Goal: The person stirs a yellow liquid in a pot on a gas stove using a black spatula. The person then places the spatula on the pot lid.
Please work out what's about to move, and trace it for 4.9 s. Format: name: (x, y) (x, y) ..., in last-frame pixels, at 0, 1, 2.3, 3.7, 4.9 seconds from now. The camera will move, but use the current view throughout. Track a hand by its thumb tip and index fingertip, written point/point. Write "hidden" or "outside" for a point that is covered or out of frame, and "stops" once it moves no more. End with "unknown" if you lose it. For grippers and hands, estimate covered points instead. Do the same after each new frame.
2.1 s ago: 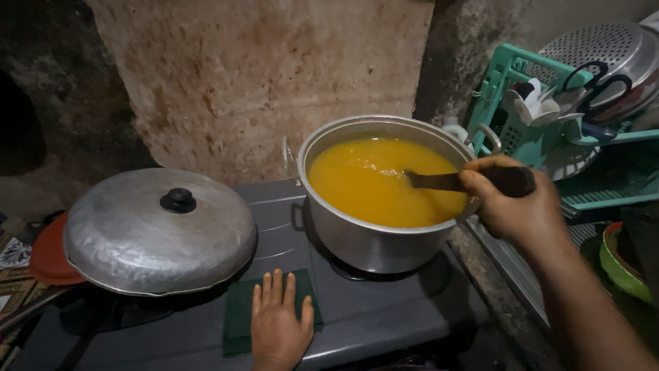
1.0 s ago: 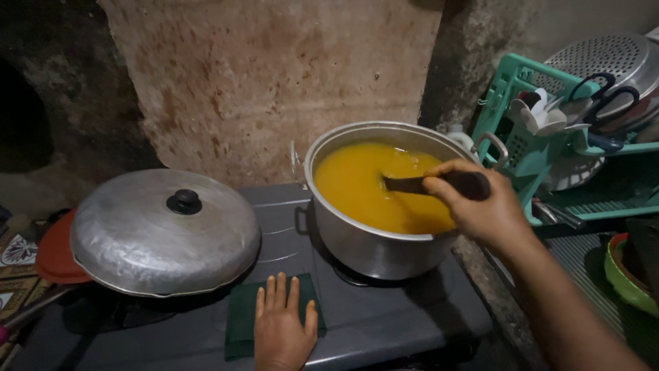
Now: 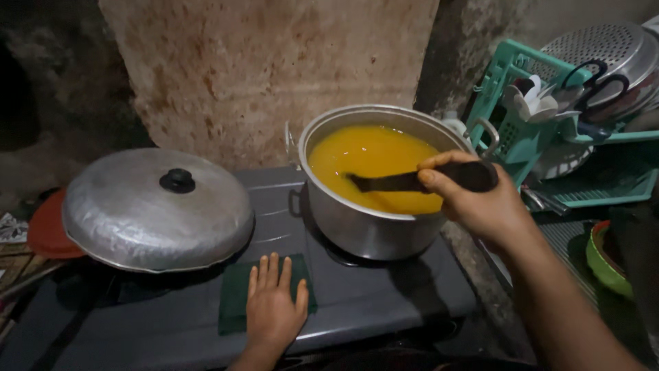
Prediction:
black spatula: (407, 182) (458, 174) (355, 208) (445, 187) (429, 160)
left hand: (302, 282)/(285, 259) (302, 283)/(285, 261) (380, 310)/(383, 304) (325, 248)/(323, 247) (311, 264)/(291, 243)
right hand: (423, 175)/(423, 170) (466, 167)/(469, 162) (363, 219)/(328, 173) (463, 190)/(484, 157) (438, 159)/(441, 149)

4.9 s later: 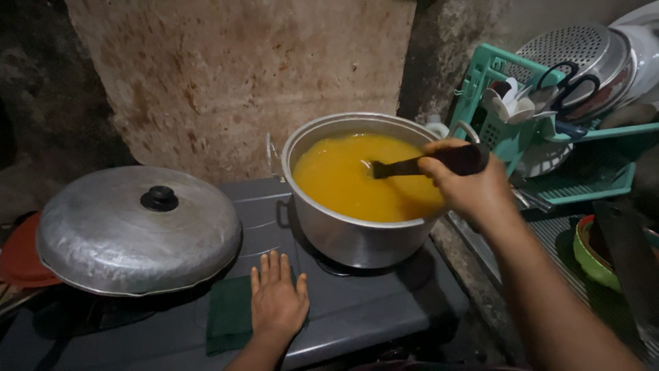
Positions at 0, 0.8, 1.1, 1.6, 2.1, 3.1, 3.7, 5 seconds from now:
black spatula: (414, 166) (420, 172) (398, 177) (367, 190) (380, 188) (454, 175) (421, 184) (403, 193)
right hand: (423, 165)/(426, 154) (423, 163)/(422, 159) (403, 173)/(402, 167) (378, 180)/(375, 184) (394, 182)/(392, 177) (463, 166)/(463, 163) (430, 179)/(426, 179) (418, 185)/(415, 181)

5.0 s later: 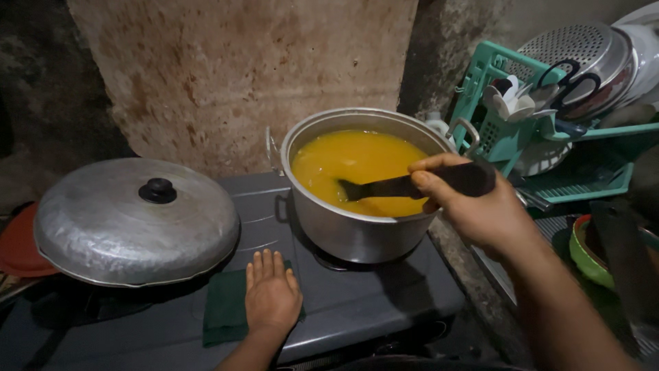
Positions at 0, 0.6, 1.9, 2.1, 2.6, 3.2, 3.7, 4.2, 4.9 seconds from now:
black spatula: (402, 187) (451, 173) (384, 181) (375, 183) (376, 188) (421, 175) (449, 174) (419, 175) (377, 186)
right hand: (417, 178)/(413, 174) (460, 161)/(459, 158) (393, 173)/(390, 171) (385, 173)/(382, 175) (390, 180)/(389, 175) (434, 170)/(433, 164) (461, 165)/(459, 162) (425, 169)/(425, 168) (389, 175)/(388, 175)

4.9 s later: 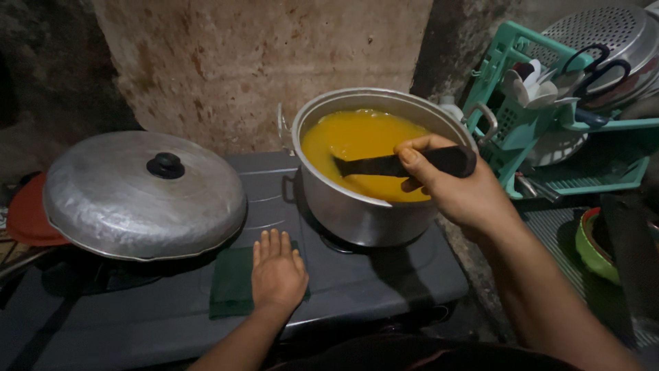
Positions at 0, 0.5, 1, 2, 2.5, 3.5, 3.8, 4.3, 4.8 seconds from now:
black spatula: (389, 166) (398, 162) (445, 156) (446, 159) (399, 170) (443, 159) (471, 153) (482, 154) (439, 147)
right hand: (403, 154)/(401, 155) (413, 156)/(411, 150) (460, 147)/(458, 141) (463, 148)/(461, 148) (410, 159)/(404, 162) (458, 147)/(454, 150) (488, 143)/(483, 141) (496, 143)/(491, 145) (451, 139)/(446, 139)

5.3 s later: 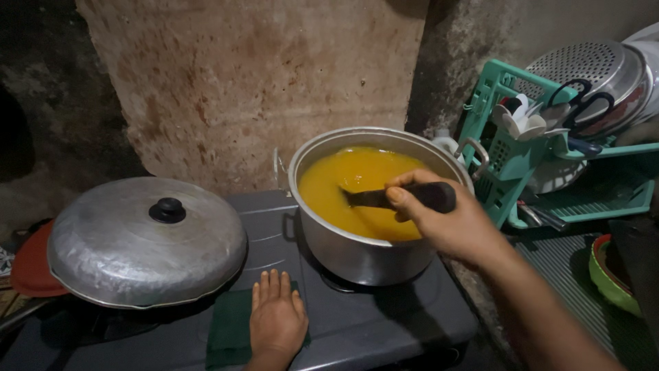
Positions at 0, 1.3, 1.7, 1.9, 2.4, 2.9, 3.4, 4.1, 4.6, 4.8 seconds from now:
black spatula: (380, 199) (434, 184) (478, 188) (491, 191) (442, 200) (395, 211) (422, 209) (480, 196) (459, 198) (437, 201)
right hand: (390, 193)/(387, 193) (448, 180)/(448, 175) (491, 177)/(487, 176) (506, 180)/(504, 183) (455, 190)/(449, 192) (406, 197)/(399, 204) (436, 196)/(435, 200) (490, 185)/(491, 183) (464, 187)/(464, 189) (444, 195)/(442, 195)

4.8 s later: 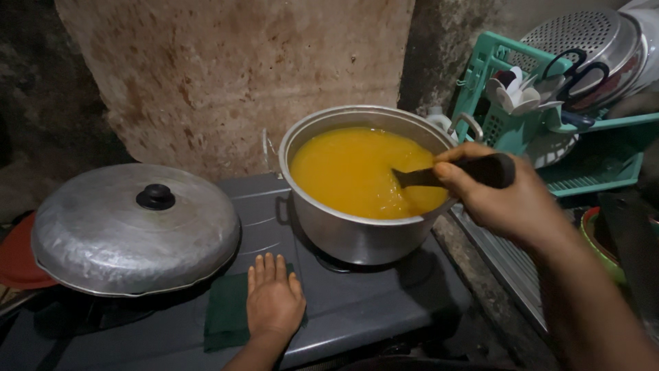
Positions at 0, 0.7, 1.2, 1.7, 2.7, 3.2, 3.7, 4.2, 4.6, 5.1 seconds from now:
black spatula: (431, 177) (368, 189) (385, 177) (428, 167) (405, 175) (384, 185) (403, 180) (447, 171) (434, 177) (390, 190)
right hand: (439, 170)/(437, 170) (381, 184)/(376, 185) (396, 173)/(396, 166) (436, 162)/(439, 155) (415, 166)/(418, 166) (394, 170)/(394, 179) (420, 170)/(420, 168) (457, 159)/(460, 158) (444, 176)/(446, 172) (398, 185)/(398, 181)

